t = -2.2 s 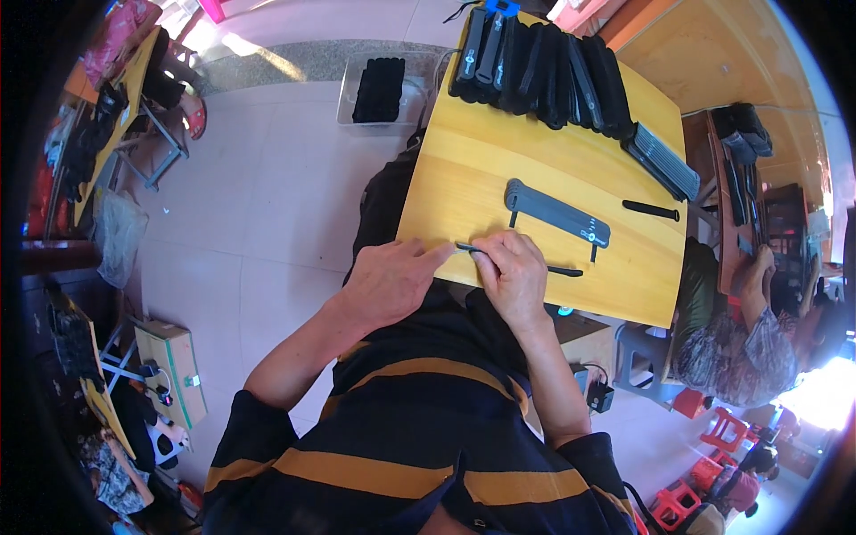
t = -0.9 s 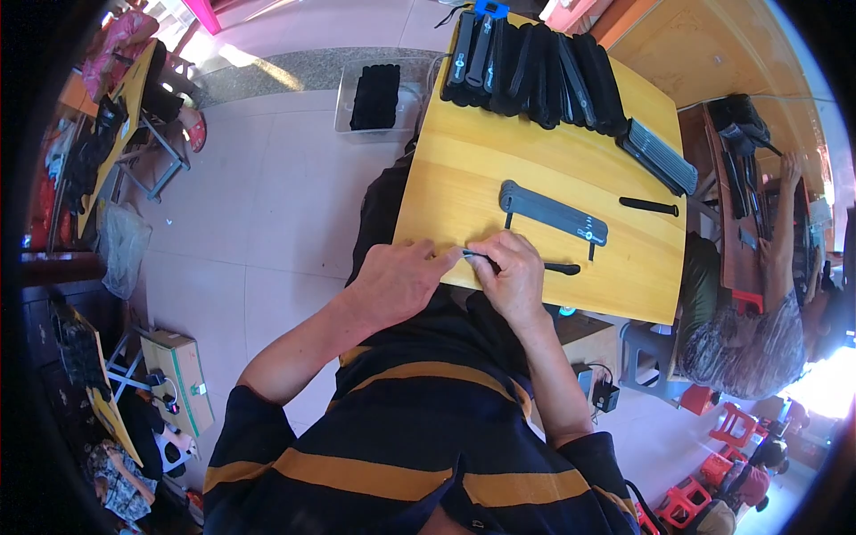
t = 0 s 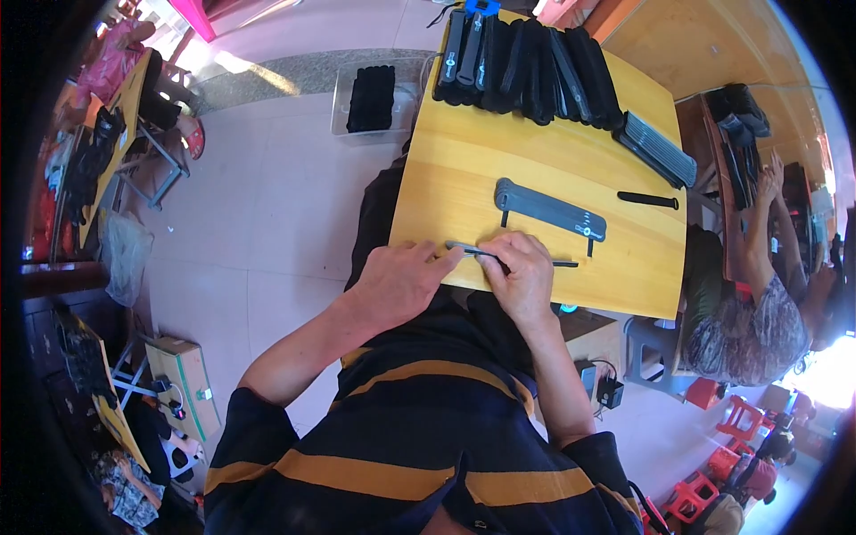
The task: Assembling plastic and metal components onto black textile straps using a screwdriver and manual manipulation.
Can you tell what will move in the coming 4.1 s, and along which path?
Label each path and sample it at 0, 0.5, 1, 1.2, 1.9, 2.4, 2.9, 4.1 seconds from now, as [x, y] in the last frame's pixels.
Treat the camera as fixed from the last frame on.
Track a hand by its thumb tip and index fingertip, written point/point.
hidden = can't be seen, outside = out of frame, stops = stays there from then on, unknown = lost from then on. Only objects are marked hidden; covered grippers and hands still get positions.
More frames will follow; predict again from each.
left hand: [437, 272]/[459, 251] [439, 272]/[458, 251] [423, 268]/[442, 249] [418, 266]/[439, 247] [415, 259]/[436, 238] [413, 251]/[431, 237] stops

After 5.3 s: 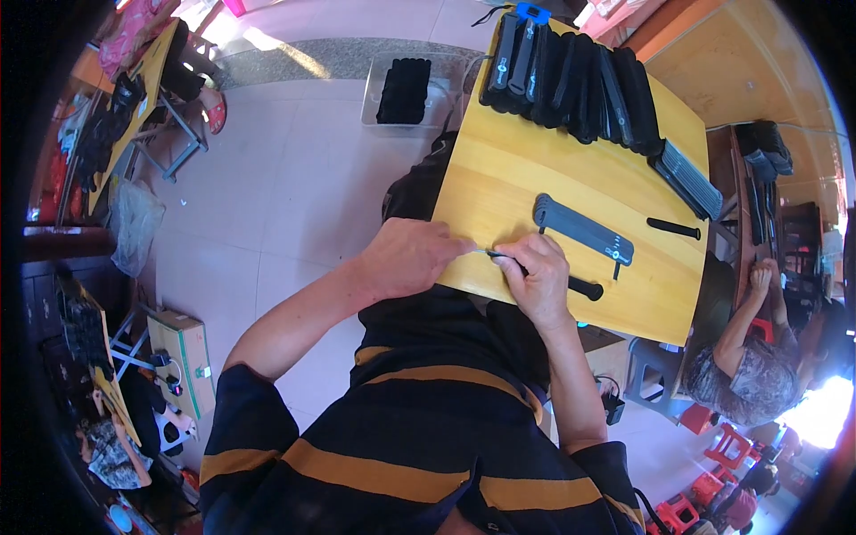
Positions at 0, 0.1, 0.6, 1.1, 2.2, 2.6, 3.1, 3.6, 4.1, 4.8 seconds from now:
gray and black strap with logo: [546, 273] [546, 273] [547, 271] [561, 289] [591, 254] [587, 242] [578, 242] [560, 243] [535, 268] [513, 283]
small yellow-handled screwdriver: [473, 249] [474, 249] [475, 248] hidden hidden [529, 303] [523, 306] [530, 327] hidden hidden
left hand: [451, 253]/[467, 246] [451, 252]/[466, 248] [454, 251]/[468, 248] [467, 281]/[496, 269] [518, 309]/[545, 306] [520, 301]/[543, 301] [548, 333]/[530, 303] [546, 348]/[524, 334] [514, 360]/[509, 353] [519, 390]/[493, 363]
right hand: [497, 261]/[504, 254] [497, 261]/[504, 254] [495, 258]/[503, 254] [509, 280]/[516, 272] [546, 305]/[531, 310] [552, 305]/[535, 302] [542, 317]/[531, 319] [539, 332]/[523, 333] [533, 356]/[512, 363] [517, 361]/[518, 374]

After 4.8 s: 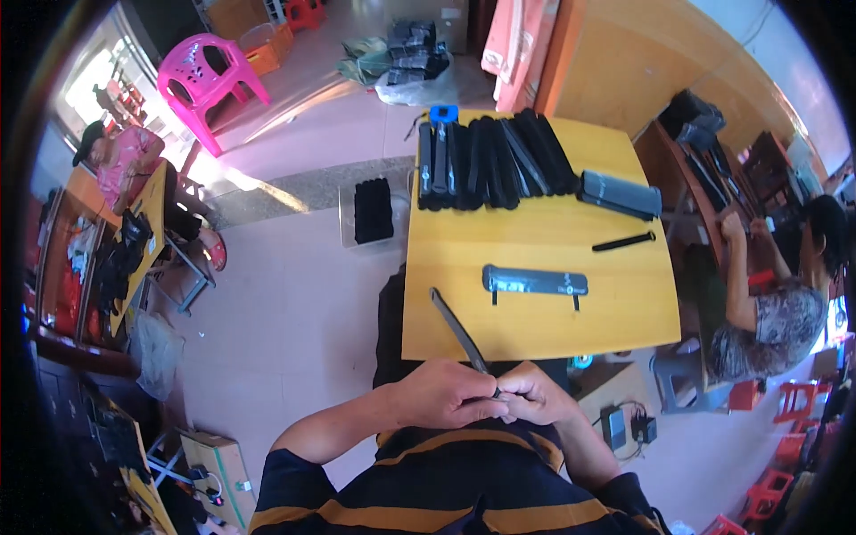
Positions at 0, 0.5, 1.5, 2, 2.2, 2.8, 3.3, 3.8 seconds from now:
gray and black strap with logo: [463, 337] [437, 345] [478, 321] [498, 322] [511, 322] [511, 322] [511, 322] [481, 327]
black strap with loop end: hidden hidden [331, 286] [514, 336] [534, 326] [618, 274] [631, 261] [631, 262]
small yellow-handled screwdriver: hidden hidden [296, 305] [475, 309] [486, 297] [448, 327] [428, 329] hidden
left hand: [500, 421]/[472, 405] [476, 394]/[463, 397] [300, 276]/[300, 302] [496, 318]/[481, 344] [506, 303]/[490, 332] [472, 331]/[459, 342] [446, 332]/[448, 313] [456, 322]/[450, 313]
right hand: [496, 400]/[504, 412] [490, 396]/[500, 413] [534, 335]/[545, 346] [517, 347]/[501, 343] [554, 333]/[540, 345] [625, 280]/[629, 276] [605, 283]/[621, 262] [584, 316]/[594, 295]

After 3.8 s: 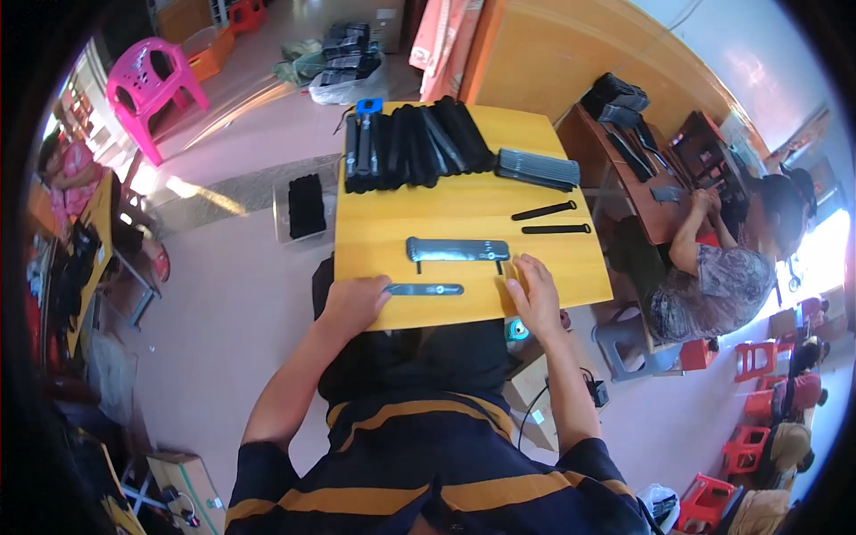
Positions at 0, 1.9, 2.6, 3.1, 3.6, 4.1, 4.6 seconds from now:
gray and black strap with logo: [407, 289] [458, 281] [466, 275] stops
left hand: [388, 296]/[382, 288] [405, 321]/[408, 314] stops
right hand: [512, 281]/[520, 261] [436, 306]/[436, 297] stops

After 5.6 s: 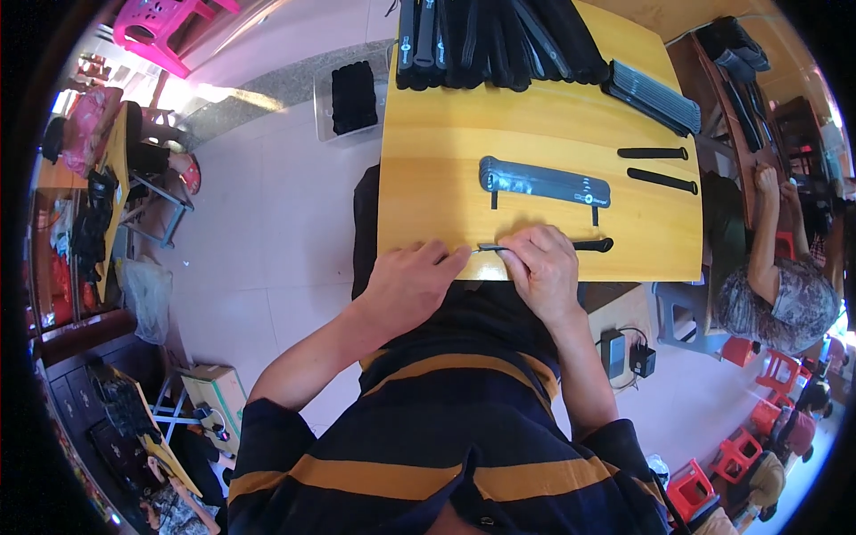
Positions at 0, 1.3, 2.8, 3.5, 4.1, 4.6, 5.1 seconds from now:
gray and black strap with logo: [546, 246] [549, 245] [565, 231] [564, 229] [559, 222] [556, 224] [532, 239]
small yellow-handled screwdriver: [467, 251] hidden [495, 268] [496, 273] [489, 275] [512, 280] [500, 291]
left hand: [444, 273]/[463, 252] [447, 268]/[463, 249] [485, 271]/[510, 260] [491, 277]/[514, 266] [508, 286]/[510, 264] [501, 282]/[495, 277] [499, 319]/[492, 312]
right hand: [504, 253]/[509, 248] [488, 251]/[491, 244] [510, 266]/[518, 273] [519, 270]/[525, 281] [514, 273]/[521, 284] [513, 279]/[514, 281] [515, 324]/[526, 327]

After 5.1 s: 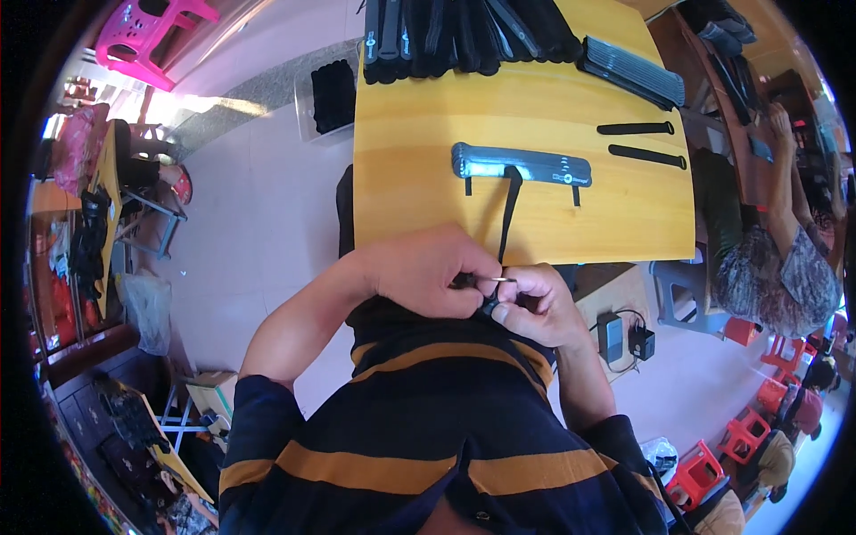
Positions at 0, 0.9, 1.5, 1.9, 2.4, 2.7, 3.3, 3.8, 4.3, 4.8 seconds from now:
gray and black strap with logo: [507, 223] [467, 228] [588, 250] [556, 273] [509, 248] [488, 262] [507, 267] [493, 270] [483, 273] [481, 273]
gray and black strap with logo: hidden hidden [317, 276] [255, 228] [589, 161] [650, 194] [641, 198] [629, 185] [630, 184] [626, 173]
small yellow-handled screwdriver: [476, 278] [475, 300] [292, 276] [222, 264] [527, 131] [657, 159] hidden hidden hidden [583, 181]
left hand: [476, 308]/[469, 301] [497, 319]/[477, 310] [236, 298]/[233, 296] [221, 240]/[223, 252] [571, 164]/[543, 182] [668, 190]/[645, 192] [637, 196]/[632, 172] [627, 226]/[629, 193] [585, 191]/[586, 173] [573, 180]/[572, 171]
right hand: [494, 312]/[507, 314] [516, 296]/[522, 318] [657, 267]/[654, 285] [644, 278]/[633, 293] [571, 258]/[571, 284] [542, 269]/[541, 297] [551, 276]/[547, 300] [540, 281]/[539, 304] [532, 284]/[531, 306] [527, 284]/[527, 305]

